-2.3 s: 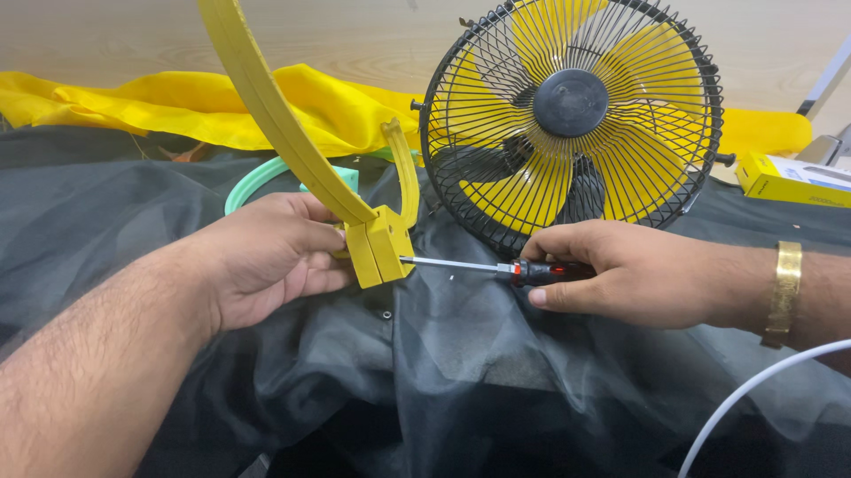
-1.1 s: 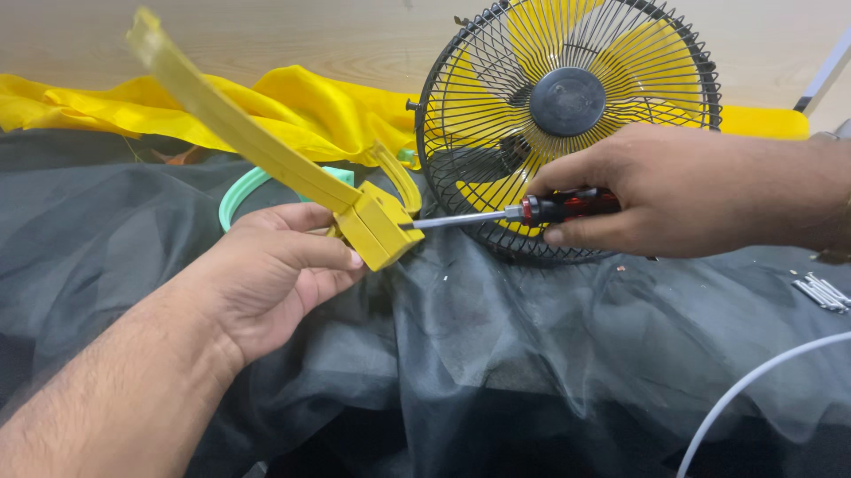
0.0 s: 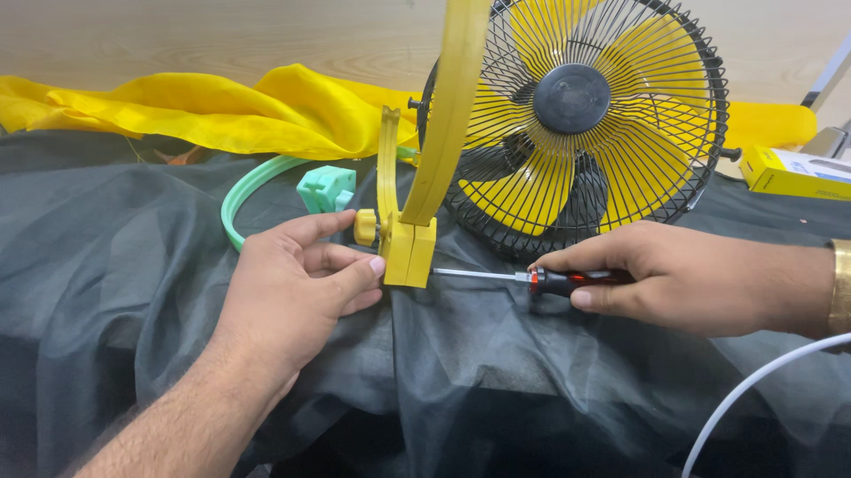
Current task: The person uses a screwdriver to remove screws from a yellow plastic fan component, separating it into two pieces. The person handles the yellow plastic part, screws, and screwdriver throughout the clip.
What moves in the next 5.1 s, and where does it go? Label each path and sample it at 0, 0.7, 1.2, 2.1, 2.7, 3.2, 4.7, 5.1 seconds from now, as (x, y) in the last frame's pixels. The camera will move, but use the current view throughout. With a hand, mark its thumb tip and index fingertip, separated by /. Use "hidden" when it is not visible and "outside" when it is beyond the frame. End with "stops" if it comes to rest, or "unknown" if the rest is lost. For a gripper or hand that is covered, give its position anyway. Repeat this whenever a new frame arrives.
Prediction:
yellow plastic fan bracket with curved arms: (410, 244) (408, 239) (408, 239) (408, 239) (408, 239) (401, 244) (387, 240) (400, 251)
screwdriver with black and red handle: (536, 279) (532, 283) (533, 287) (530, 290) (528, 292) (525, 276) (530, 269) (536, 303)
left hand: (376, 259)/(355, 220) (376, 322)/(343, 208) (351, 306)/(332, 251) (713, 283)/(739, 258) (630, 55)/(583, 107) (360, 280)/(356, 229) (376, 261)/(356, 226) (388, 269)/(369, 234)
right hand: (560, 304)/(523, 279) (534, 290)/(541, 305) (534, 294)/(540, 299) (557, 313)/(529, 287) (533, 307)/(530, 295) (545, 284)/(543, 289) (564, 293)/(538, 259) (580, 335)/(586, 308)

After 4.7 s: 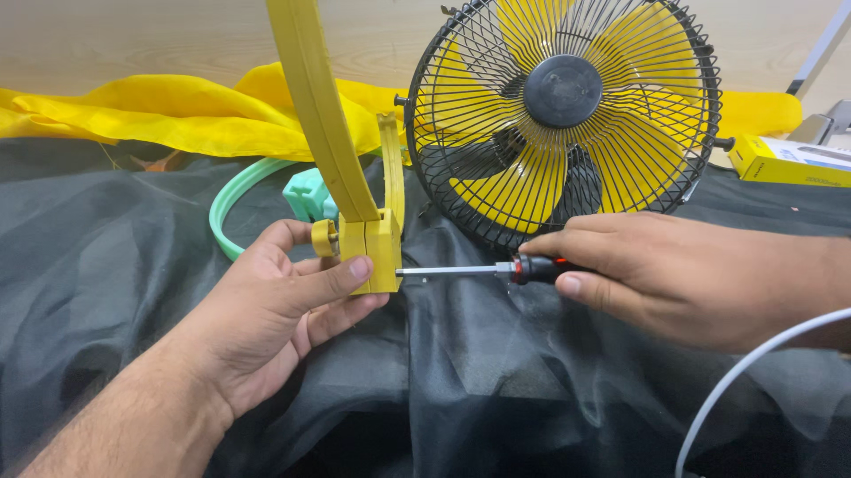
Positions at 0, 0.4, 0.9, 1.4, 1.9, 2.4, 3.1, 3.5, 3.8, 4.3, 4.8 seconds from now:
yellow plastic fan bracket with curved arms: (370, 244) (384, 255) (377, 244) (371, 239) (373, 245) (373, 242) (373, 248) (367, 244) (366, 248) (358, 238) (370, 243)
screwdriver with black and red handle: (519, 268) (526, 302) (526, 293) (522, 251) (522, 267) (525, 293) (521, 290) (512, 278) (513, 287) (507, 280) (519, 277)
left hand: (360, 266)/(339, 230) (373, 274)/(353, 238) (362, 257)/(342, 257) (356, 254)/(352, 264) (357, 259)/(349, 272) (358, 259)/(348, 275) (360, 260)/(352, 275) (357, 259)/(348, 270) (355, 261)/(348, 270) (351, 251)/(343, 262) (363, 256)/(351, 260)
right hand: (553, 292)/(526, 258) (571, 334)/(576, 306) (578, 300)/(566, 307) (575, 284)/(581, 245) (573, 297)/(575, 267) (573, 308)/(553, 296) (551, 304)/(575, 319) (520, 317)/(523, 275) (545, 295)/(537, 294) (524, 314)/(532, 297) (537, 315)/(538, 275)

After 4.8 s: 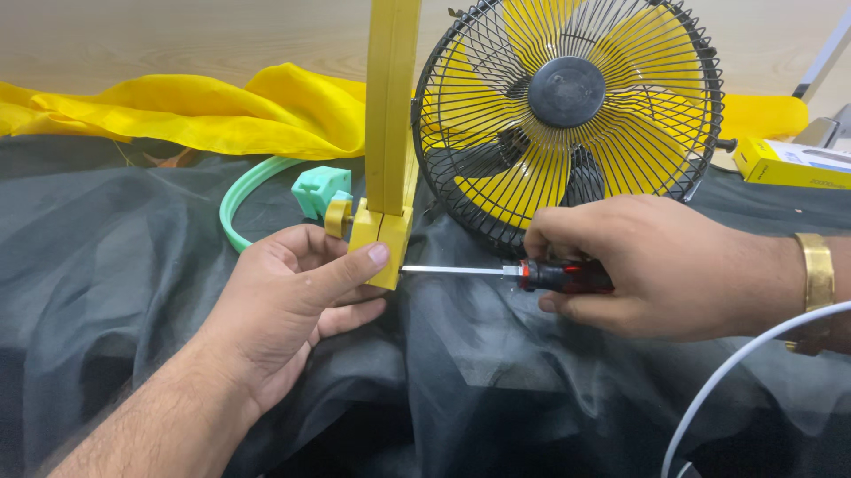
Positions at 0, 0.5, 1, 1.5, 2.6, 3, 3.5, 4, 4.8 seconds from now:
yellow plastic fan bracket with curved arms: (380, 236) (378, 248) (380, 250) (373, 255) (363, 246) (368, 248) (364, 241) (374, 249) (362, 243)
screwdriver with black and red handle: (525, 274) (538, 282) (536, 294) (527, 294) (515, 300) (519, 309) (516, 301) (526, 293) (514, 300)
left hand: (372, 250)/(360, 254) (380, 260)/(389, 242) (383, 263)/(391, 247) (382, 266)/(381, 247) (378, 248)/(379, 237) (383, 251)/(381, 239) (374, 250)/(376, 238) (387, 255)/(380, 240) (372, 248)/(375, 237)
right hand: (543, 311)/(544, 271) (574, 297)/(548, 309) (559, 335)/(571, 325) (549, 329)/(557, 307) (547, 343)/(525, 305) (558, 344)/(523, 328) (549, 340)/(543, 336) (550, 338)/(545, 316) (570, 337)/(513, 313)

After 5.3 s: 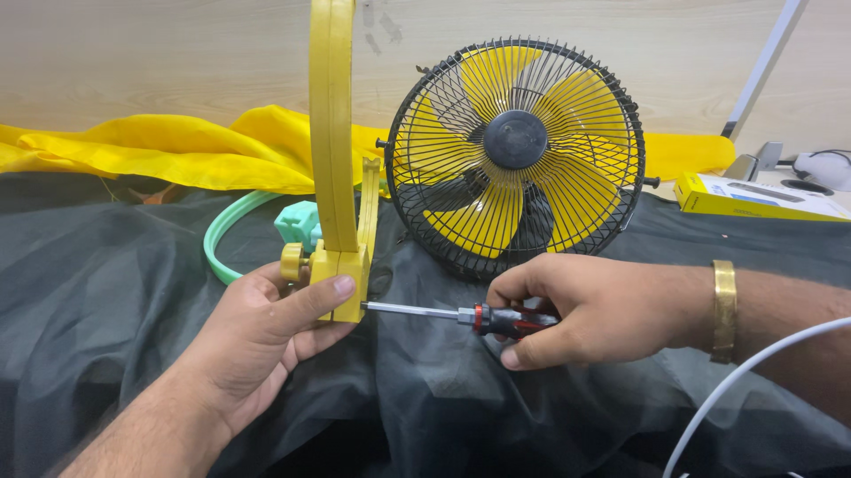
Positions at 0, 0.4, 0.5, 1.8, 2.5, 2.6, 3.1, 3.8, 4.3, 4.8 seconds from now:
screwdriver with black and red handle: (480, 317) (474, 312) (473, 310) (477, 340) (467, 308) (465, 299) (471, 307) (473, 316) (480, 310) (481, 308)
left hand: (343, 279)/(349, 269) (335, 277)/(345, 267) (335, 277)/(344, 268) (364, 292)/(361, 272) (333, 269)/(346, 263) (333, 269)/(345, 263) (346, 273)/(353, 264) stops
right hand: (509, 360)/(506, 352) (516, 339)/(498, 334) (504, 345)/(491, 319) (474, 326)/(486, 342) (511, 323)/(493, 320) (504, 324)/(482, 306) (507, 321)/(498, 317) (489, 344)/(503, 333) (489, 345)/(482, 337) (525, 330)/(486, 318)

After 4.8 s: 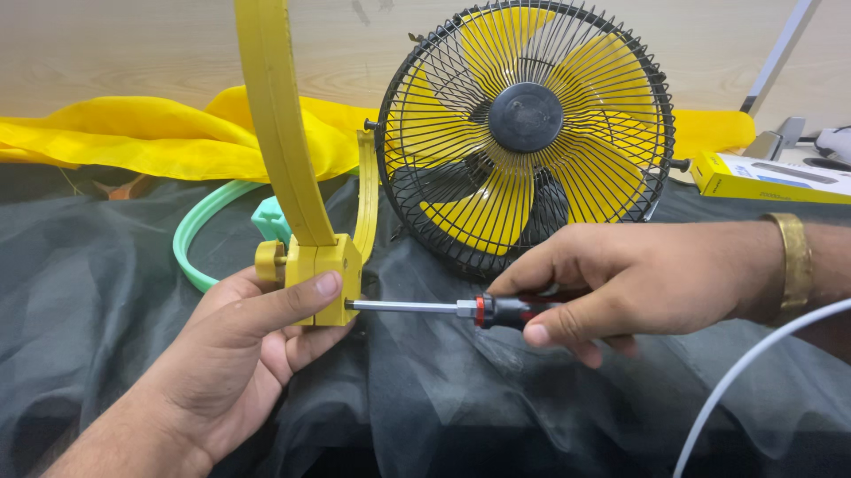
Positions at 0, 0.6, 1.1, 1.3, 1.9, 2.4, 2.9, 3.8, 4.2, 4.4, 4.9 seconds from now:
yellow plastic fan bracket with curved arms: (323, 270) (322, 270) (313, 266) (313, 264) (322, 265) (312, 266) (316, 264) (318, 271) (310, 267) (308, 263) (282, 257)
screwdriver with black and red handle: (483, 311) (483, 306) (473, 307) (469, 298) (483, 320) (476, 318) (472, 326) (474, 305) (465, 312) (466, 295) (465, 289)
left hand: (323, 277)/(340, 262) (327, 276)/(340, 259) (318, 273)/(332, 260) (321, 269)/(337, 254) (323, 274)/(337, 260) (320, 276)/(333, 261) (324, 275)/(337, 262) (337, 285)/(333, 260) (327, 277)/(331, 257) (321, 267)/(330, 254) (261, 240)/(301, 236)
right hand: (533, 336)/(488, 321) (539, 319)/(510, 320) (512, 313)/(497, 319) (504, 318)/(484, 316) (513, 341)/(496, 357) (500, 360)/(520, 372) (517, 358)/(506, 346) (497, 348)/(496, 307) (511, 347)/(488, 319) (491, 340)/(485, 304) (493, 307)/(485, 302)

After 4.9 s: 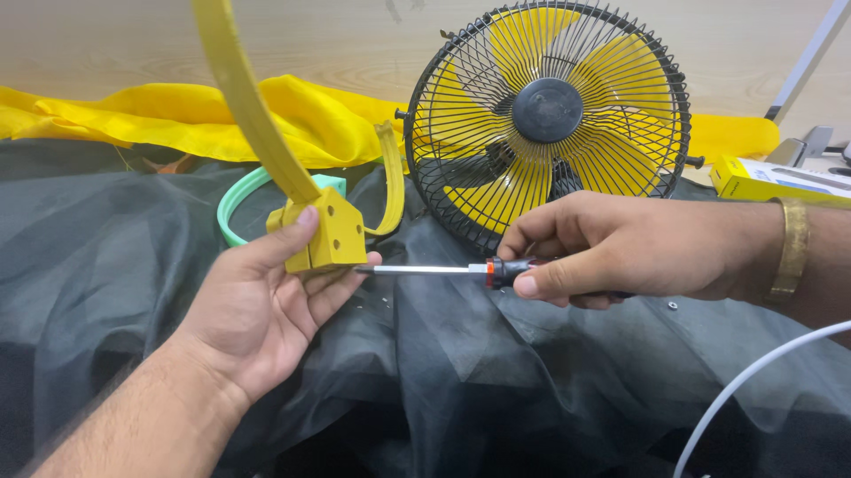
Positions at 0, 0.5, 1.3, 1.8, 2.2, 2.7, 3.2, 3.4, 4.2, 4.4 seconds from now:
yellow plastic fan bracket with curved arms: (324, 231) (357, 241) (356, 249) (339, 254) (336, 258) (291, 258) (306, 262) (312, 259) (331, 270) (325, 273)
screwdriver with black and red handle: (493, 272) (431, 188) (389, 194) (488, 262) (486, 237) (468, 233) (449, 237) (460, 230) (481, 258) (475, 263)
left hand: (308, 212)/(341, 213) (328, 252)/(365, 231) (334, 234)/(352, 220) (303, 233)/(340, 212) (294, 242)/(334, 222) (232, 246)/(292, 214) (264, 246)/(291, 220) (268, 245)/(305, 223) (323, 237)/(332, 230) (332, 238)/(329, 225)
right hand: (521, 289)/(511, 287) (401, 280)/(429, 239) (373, 272)/(398, 237) (507, 294)/(509, 270) (496, 260)/(493, 228) (494, 263)/(502, 218) (477, 274)/(476, 221) (491, 263)/(491, 220) (516, 269)/(558, 291) (518, 273)/(563, 295)

